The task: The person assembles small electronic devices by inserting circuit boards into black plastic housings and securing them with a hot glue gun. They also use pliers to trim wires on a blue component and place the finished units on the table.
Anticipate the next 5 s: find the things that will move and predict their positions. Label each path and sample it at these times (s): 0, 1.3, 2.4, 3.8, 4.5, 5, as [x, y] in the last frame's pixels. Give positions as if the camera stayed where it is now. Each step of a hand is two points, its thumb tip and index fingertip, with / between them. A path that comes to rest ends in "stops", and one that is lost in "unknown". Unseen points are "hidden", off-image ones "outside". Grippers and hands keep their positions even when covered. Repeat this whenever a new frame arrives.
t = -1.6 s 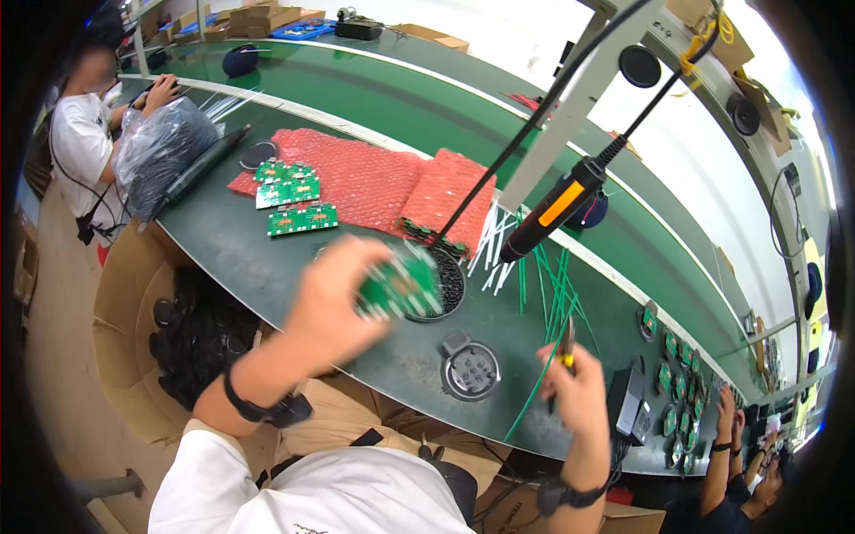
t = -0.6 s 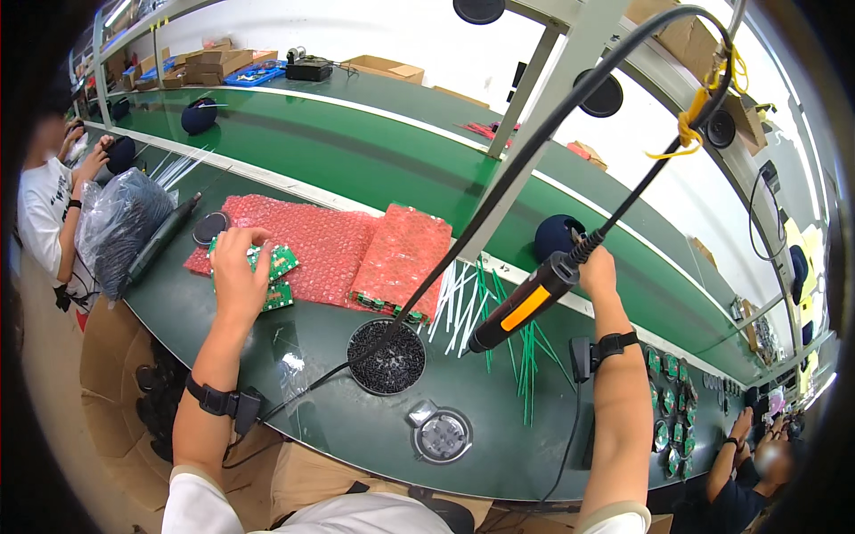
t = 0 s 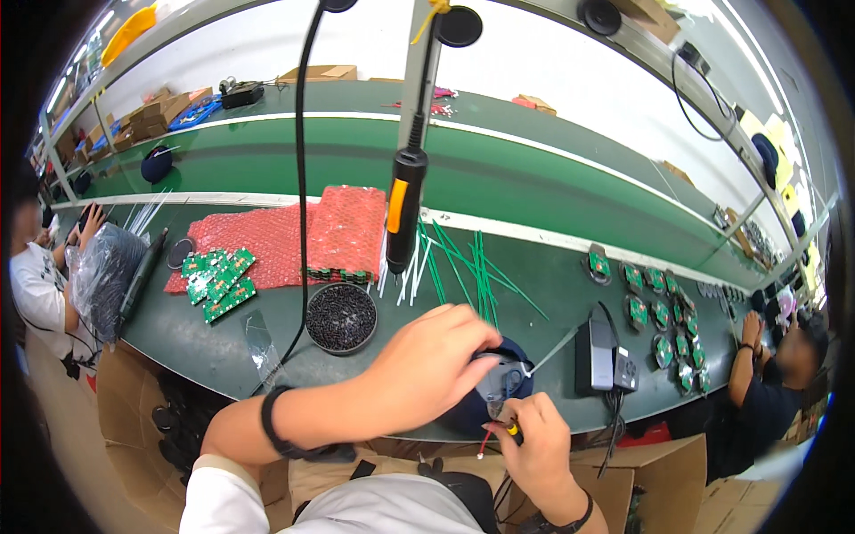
yellow and black cutting pliers: [513, 429] [538, 420] [550, 204] [517, 244] [527, 246] [529, 229]
navy round speaker shell: [489, 387] [475, 389] [524, 204] [579, 199] stops
navy round speaker shell: [156, 164] [156, 164] [156, 164] [183, 156] [188, 167] [160, 351]
white zip tie: [552, 352] [582, 395] [414, 274] hidden hidden hidden
white zip tie: [140, 156] [140, 156] [140, 156] [208, 143] [222, 144] [184, 257]
left hand: [490, 366]/[492, 341] [531, 409]/[534, 392] [433, 316]/[434, 294] [181, 179]/[183, 168] [204, 178]/[197, 167] [231, 382]/[208, 300]
right hand: [491, 429]/[505, 413] [520, 422]/[531, 408] [535, 217]/[554, 202] [517, 256]/[518, 243] [525, 254]/[530, 241] [523, 230]/[528, 224]

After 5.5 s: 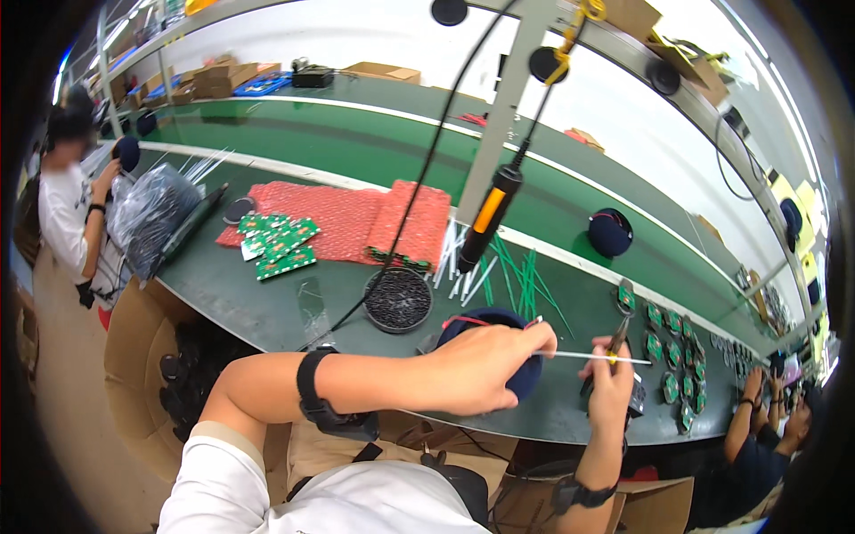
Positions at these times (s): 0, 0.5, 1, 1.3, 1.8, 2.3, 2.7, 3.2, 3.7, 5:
yellow and black cutting pliers: [615, 351] [576, 398] [574, 395] [574, 397] [585, 341] [581, 272] [577, 234] [572, 315] [569, 324] [560, 321]
navy round speaker shell: [490, 355] [601, 362] [608, 355] [595, 347] [527, 291] [556, 206] [535, 196] [589, 267] stops
white zip tie: [598, 356] [616, 373] [616, 381] [621, 362] [495, 280] [478, 270] [466, 263] [468, 276] hidden hidden
left hand: [510, 399]/[542, 352] [547, 398]/[581, 361] [571, 385]/[580, 365] [577, 358]/[575, 352] [465, 302]/[458, 297] [465, 308]/[461, 299] [468, 308]/[467, 298] [458, 326]/[457, 307] [377, 358]/[382, 346] [387, 332]/[386, 322]
right hand: [597, 348]/[595, 343] [567, 402]/[577, 391] [566, 398]/[577, 389] [566, 400]/[577, 386] [556, 362]/[585, 337] [586, 221]/[594, 210] [572, 236]/[580, 234] [568, 315]/[579, 311] [563, 328]/[577, 320] [556, 327]/[568, 320]

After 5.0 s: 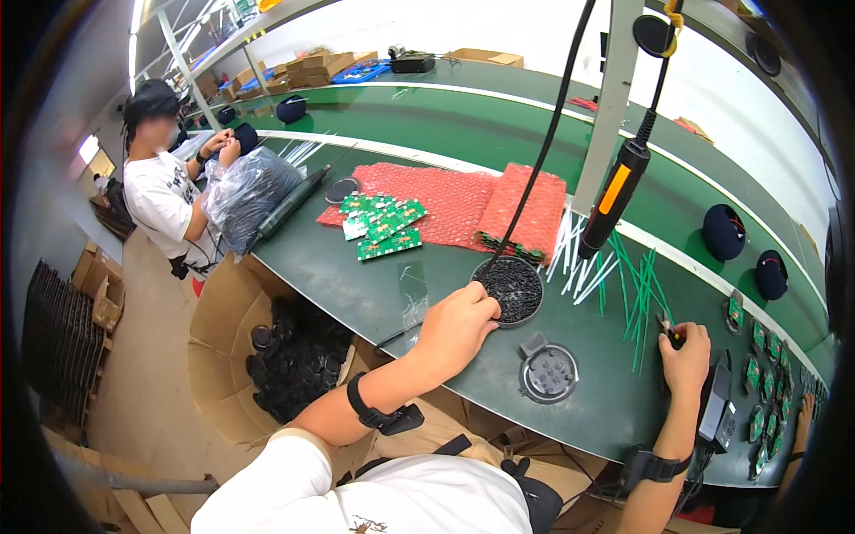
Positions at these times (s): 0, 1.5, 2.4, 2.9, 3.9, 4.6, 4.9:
round black plastic housing: [549, 372] [549, 372] [552, 371] [552, 390] [555, 420] [554, 408] [558, 405]
green circuit board: [407, 212] [554, 388] [610, 399] [613, 400] [575, 401] [582, 408] [561, 416]
green circuit board: [381, 226] [488, 374] [409, 277] stops
left hand: [492, 327]/[492, 316] [491, 366]/[487, 352] [532, 408]/[534, 381] [533, 402]/[537, 378] [567, 444]/[583, 384] [530, 443]/[567, 375] [529, 451]/[561, 391]
right hand: [665, 340]/[678, 334] [526, 386]/[545, 376] [611, 393]/[619, 384] [618, 392]/[629, 379] [572, 419]/[580, 410] [583, 417]/[595, 394] [569, 420]/[582, 400]

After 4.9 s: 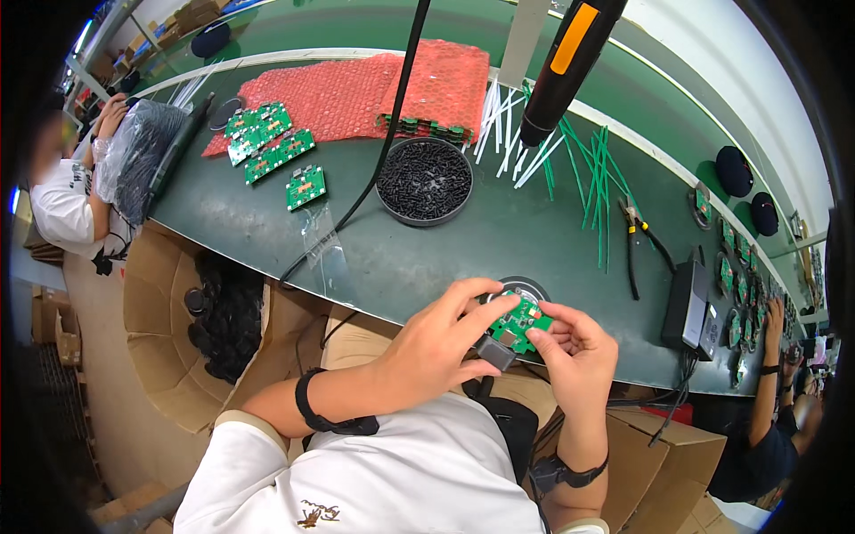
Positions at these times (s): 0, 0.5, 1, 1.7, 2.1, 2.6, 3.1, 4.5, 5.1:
black and orange electric screwdriver: [570, 60] [570, 60] [570, 60] [570, 60] [570, 60] [570, 60] [570, 60] [617, 151] [615, 205]
round black plastic housing: [514, 318] [520, 329] [533, 330] [533, 333] [526, 325] [511, 314] [507, 314] [479, 291] [479, 291]
green circuit board: [520, 322] [525, 302] hidden hidden [530, 296] [508, 317] [507, 316] [484, 286] [484, 286]
small black screw: hidden hidden hidden hidden hidden hidden hidden [457, 219] [464, 254]
left hand: [490, 376]/[516, 299] [502, 344]/[520, 303] [519, 338]/[523, 305] [523, 339]/[531, 307] [512, 329]/[527, 304] [489, 379]/[500, 329] [489, 375]/[500, 329] [447, 224]/[450, 213] [453, 242]/[471, 243]
right hand: [530, 331]/[542, 305] [529, 346]/[535, 314] [529, 334]/[540, 310] [530, 333]/[539, 310] [537, 324]/[536, 302] [520, 327]/[529, 297] [517, 325]/[526, 297] [554, 139]/[554, 126] [591, 158]/[590, 136]

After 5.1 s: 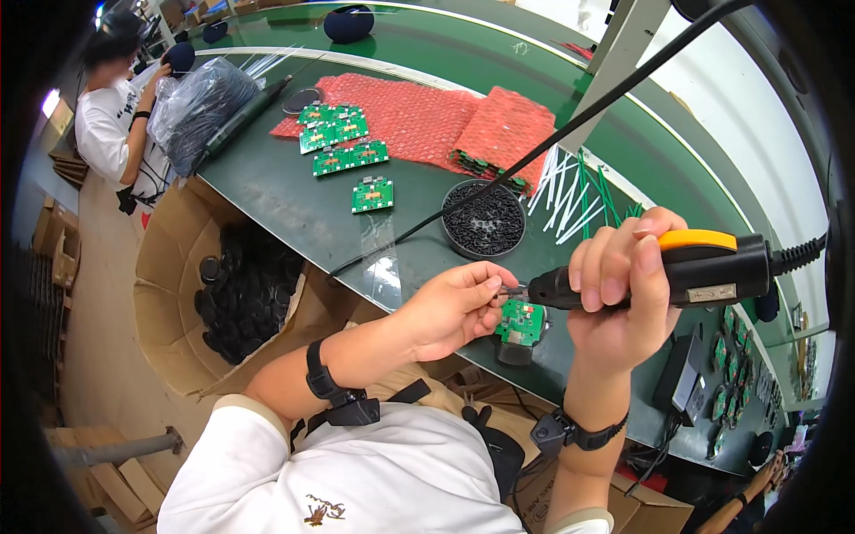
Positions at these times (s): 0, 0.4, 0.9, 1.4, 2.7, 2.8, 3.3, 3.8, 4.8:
black and orange electric screwdriver: [655, 274] [649, 273] [647, 271] [653, 272] [641, 266] [636, 266] [620, 256] [615, 254] [645, 130]
round black plastic housing: [520, 324] [520, 324] [520, 324] [515, 321] [516, 321] [516, 319] [517, 321] [515, 319] [537, 341]
green circuit board: [521, 320] [521, 320] [521, 320] [520, 320] [521, 321] [521, 321] [521, 322] [520, 321] [533, 335]
left hand: [498, 278]/[513, 283] [500, 280]/[513, 286] [506, 278]/[514, 287] [504, 315]/[506, 279] [509, 329]/[510, 300] [508, 368]/[518, 322] [506, 371]/[516, 331] stops
right hand: [643, 239]/[643, 223] [629, 243]/[633, 225] [637, 239]/[638, 220] [639, 233]/[641, 218] [603, 233]/[613, 222] [593, 234]/[606, 222] [565, 228]/[577, 223] [569, 221]/[579, 227] [536, 337]/[548, 313]

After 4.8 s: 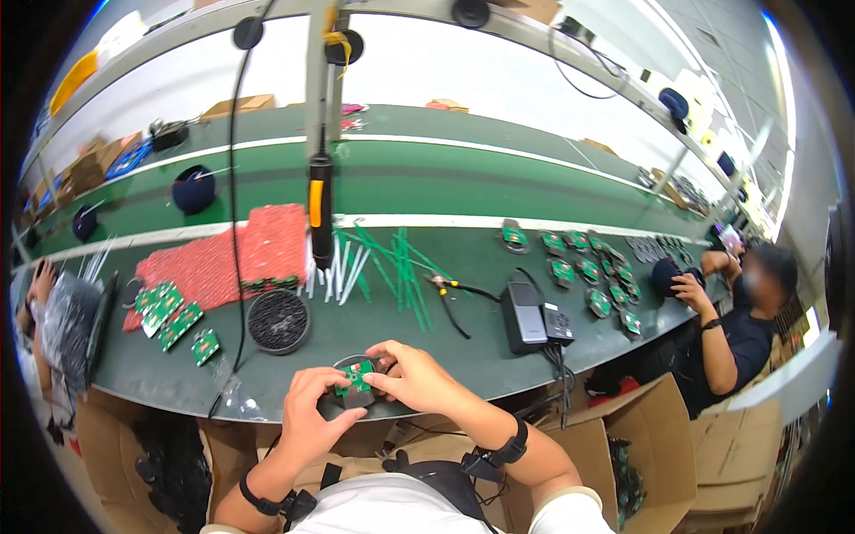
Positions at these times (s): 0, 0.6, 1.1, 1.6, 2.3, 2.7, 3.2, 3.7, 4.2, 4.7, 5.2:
yellow and black cutting pliers: [448, 290] [448, 290] [448, 290] [448, 290] [448, 290] [453, 286] [528, 355] [473, 414] [421, 404] [422, 403] [415, 385]
navy round speaker shell: [194, 190] [194, 190] [194, 190] [215, 189] [193, 339] [347, 375] [346, 377] [343, 374] [341, 375] [342, 376] [370, 370]
white zip tie: hidden [221, 168] [221, 168] [242, 171] [229, 270] [430, 361] [434, 384] [437, 364] [445, 375] [450, 380] [307, 308]
left hand: [361, 417]/[346, 382] [338, 394]/[335, 386] [293, 376]/[289, 372] [212, 186]/[212, 175] [219, 388]/[181, 308] [382, 420]/[391, 371] [396, 394]/[394, 377] [394, 392]/[400, 373] [396, 400]/[405, 375] [403, 387]/[402, 376] [303, 348]/[303, 350]
right hand: [369, 378]/[371, 355] [649, 308]/[655, 316] [681, 307]/[685, 307] [449, 371]/[455, 372] [427, 346]/[432, 340] [460, 306]/[474, 294] [551, 382]/[504, 354] [464, 434]/[451, 403] [422, 412]/[416, 385] [419, 409]/[415, 387] [398, 410]/[411, 369]

